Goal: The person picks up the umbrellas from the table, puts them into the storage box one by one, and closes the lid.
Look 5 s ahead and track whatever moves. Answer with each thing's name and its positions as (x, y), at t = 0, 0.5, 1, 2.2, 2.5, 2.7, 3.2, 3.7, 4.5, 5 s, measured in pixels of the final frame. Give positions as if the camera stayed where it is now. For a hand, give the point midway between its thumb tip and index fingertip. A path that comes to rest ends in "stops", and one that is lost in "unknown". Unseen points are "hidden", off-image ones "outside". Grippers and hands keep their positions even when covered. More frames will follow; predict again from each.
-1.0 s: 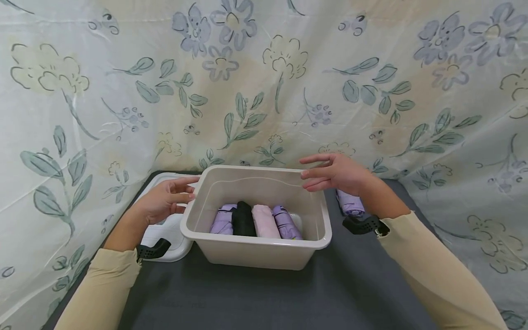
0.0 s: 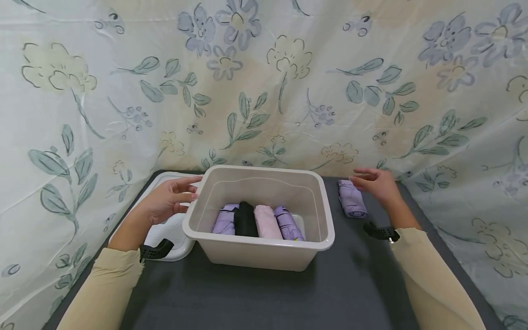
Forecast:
right hand: (354, 174) (360, 186) (355, 193) (354, 195) stops

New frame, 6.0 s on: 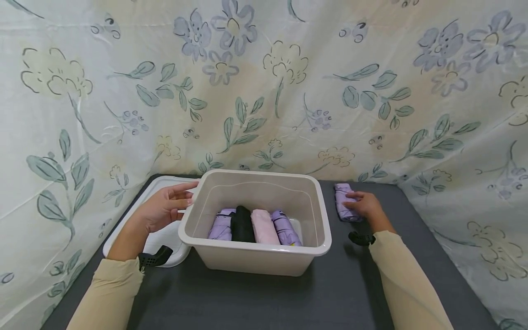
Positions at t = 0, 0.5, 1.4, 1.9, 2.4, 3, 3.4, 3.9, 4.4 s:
purple folded umbrella: (347, 203) (347, 203) (346, 207) (346, 211) (346, 204) (346, 197) (345, 189) (340, 182) (323, 183)
right hand: (349, 200) (348, 200) (345, 204) (345, 207) (346, 201) (345, 189) (343, 182) (337, 174) (320, 175)

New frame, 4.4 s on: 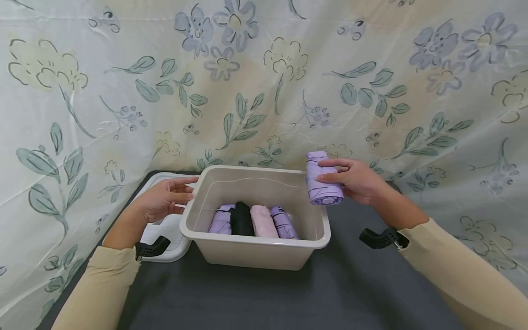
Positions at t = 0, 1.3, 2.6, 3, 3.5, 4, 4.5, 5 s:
purple folded umbrella: (323, 179) (288, 202) (284, 218) (285, 220) (287, 220) stops
right hand: (319, 171) (283, 196) (279, 211) (281, 214) (283, 216) (291, 218) (295, 211) (289, 205)

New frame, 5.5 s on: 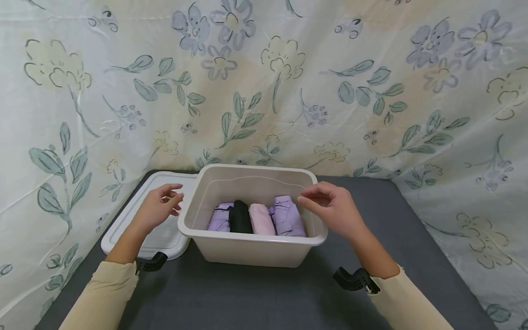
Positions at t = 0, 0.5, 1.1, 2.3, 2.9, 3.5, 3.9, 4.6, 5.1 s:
left hand: (184, 191) (175, 197) (168, 200) (161, 205) (162, 205) (165, 204) stops
right hand: (302, 200) (306, 225) (303, 244) (309, 245) stops

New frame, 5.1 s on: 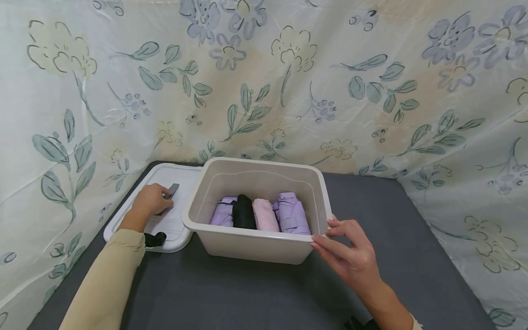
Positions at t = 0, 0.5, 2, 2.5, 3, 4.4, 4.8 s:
white box lid with gray handle: (165, 200) (166, 199) (157, 189) (153, 181) (165, 172) (237, 175) (246, 177)
left hand: (171, 199) (172, 199) (161, 186) (156, 178) (167, 167) (241, 170) (253, 174)

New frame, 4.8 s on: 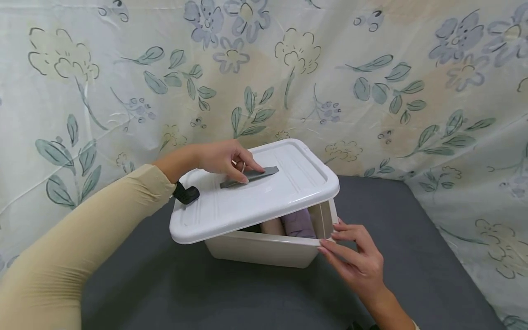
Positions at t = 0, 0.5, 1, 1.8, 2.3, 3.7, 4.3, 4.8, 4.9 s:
white box lid with gray handle: (250, 181) (259, 185) (264, 191) (264, 195) stops
left hand: (256, 177) (265, 183) (272, 190) (272, 195) (272, 195) (220, 177) unknown
right hand: (325, 249) (334, 249) (333, 241) (325, 244) (325, 244) (324, 247) (326, 243) stops

